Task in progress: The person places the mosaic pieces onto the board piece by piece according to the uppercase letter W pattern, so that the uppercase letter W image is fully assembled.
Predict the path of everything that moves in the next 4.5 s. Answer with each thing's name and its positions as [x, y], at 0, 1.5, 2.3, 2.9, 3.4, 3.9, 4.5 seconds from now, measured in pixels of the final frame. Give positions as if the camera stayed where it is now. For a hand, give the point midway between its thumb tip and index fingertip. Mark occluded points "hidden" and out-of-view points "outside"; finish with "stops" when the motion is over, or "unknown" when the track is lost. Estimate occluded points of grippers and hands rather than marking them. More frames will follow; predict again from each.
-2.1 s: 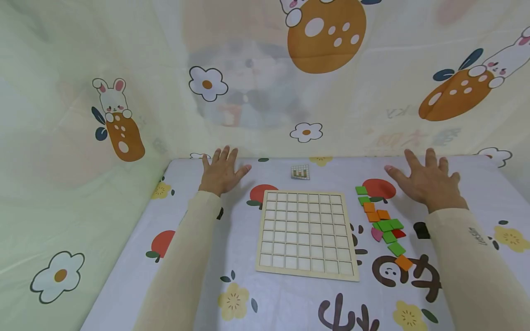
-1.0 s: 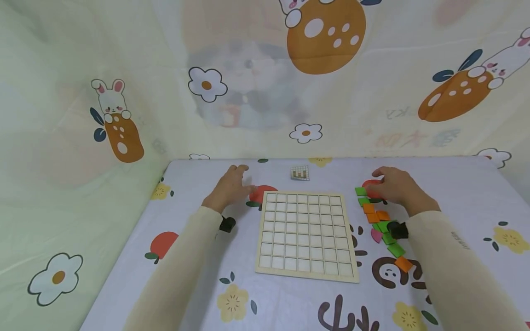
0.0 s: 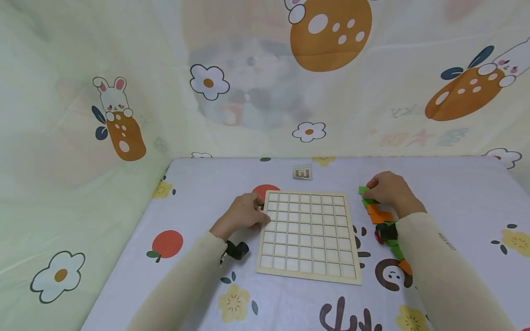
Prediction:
green square mosaic tile: [363, 190] [355, 188] [354, 192] [340, 205] [336, 211] [333, 215] [331, 217]
right hand: [372, 193] [357, 187] [357, 192] [344, 206] [340, 212] [337, 215] [335, 218]

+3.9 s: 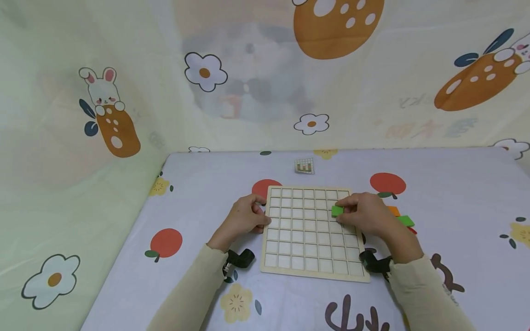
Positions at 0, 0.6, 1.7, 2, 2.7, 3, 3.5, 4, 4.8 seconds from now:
right hand: [341, 211] [339, 214] [340, 214] [339, 214] [339, 214] [339, 213] [338, 213] [368, 199] [379, 202]

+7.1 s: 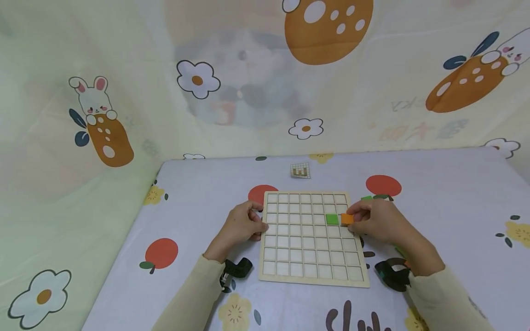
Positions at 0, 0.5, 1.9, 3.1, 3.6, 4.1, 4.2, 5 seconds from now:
orange square mosaic tile: [347, 219] [337, 227] [334, 230] stops
right hand: [353, 221] [343, 229] [341, 231] [351, 223] [395, 217] [399, 224] [398, 225] [393, 225]

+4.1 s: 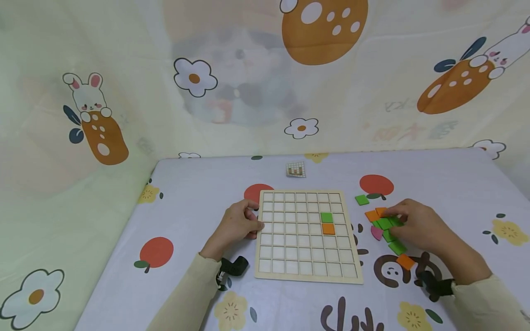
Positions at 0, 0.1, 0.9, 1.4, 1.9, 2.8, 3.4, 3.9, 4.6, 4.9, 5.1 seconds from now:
green square mosaic tile: [385, 223] [384, 223] [379, 222] [378, 217] [376, 216] [345, 232] [336, 237] [332, 239] stops
right hand: [391, 221] [390, 223] [385, 223] [381, 213] [380, 217] [352, 234] [343, 238] [339, 240] stops

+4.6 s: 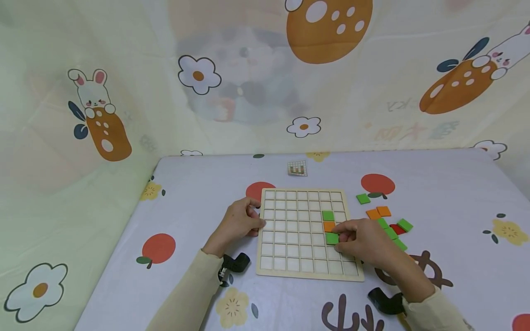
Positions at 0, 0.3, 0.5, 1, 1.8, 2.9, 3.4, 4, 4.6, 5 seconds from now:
right hand: [339, 239] [339, 239] [338, 239] [339, 239] [339, 237] [405, 222] [407, 223] [409, 227] [414, 225] [419, 231]

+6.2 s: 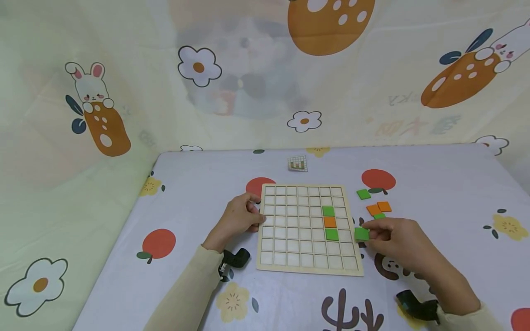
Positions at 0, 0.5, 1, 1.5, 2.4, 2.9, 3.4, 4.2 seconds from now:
green square mosaic tile: [361, 234] [339, 241] [326, 245] [323, 249] stops
right hand: [370, 234] [345, 240] [334, 243] [330, 245] [327, 245] [327, 246] [344, 236] [382, 226]

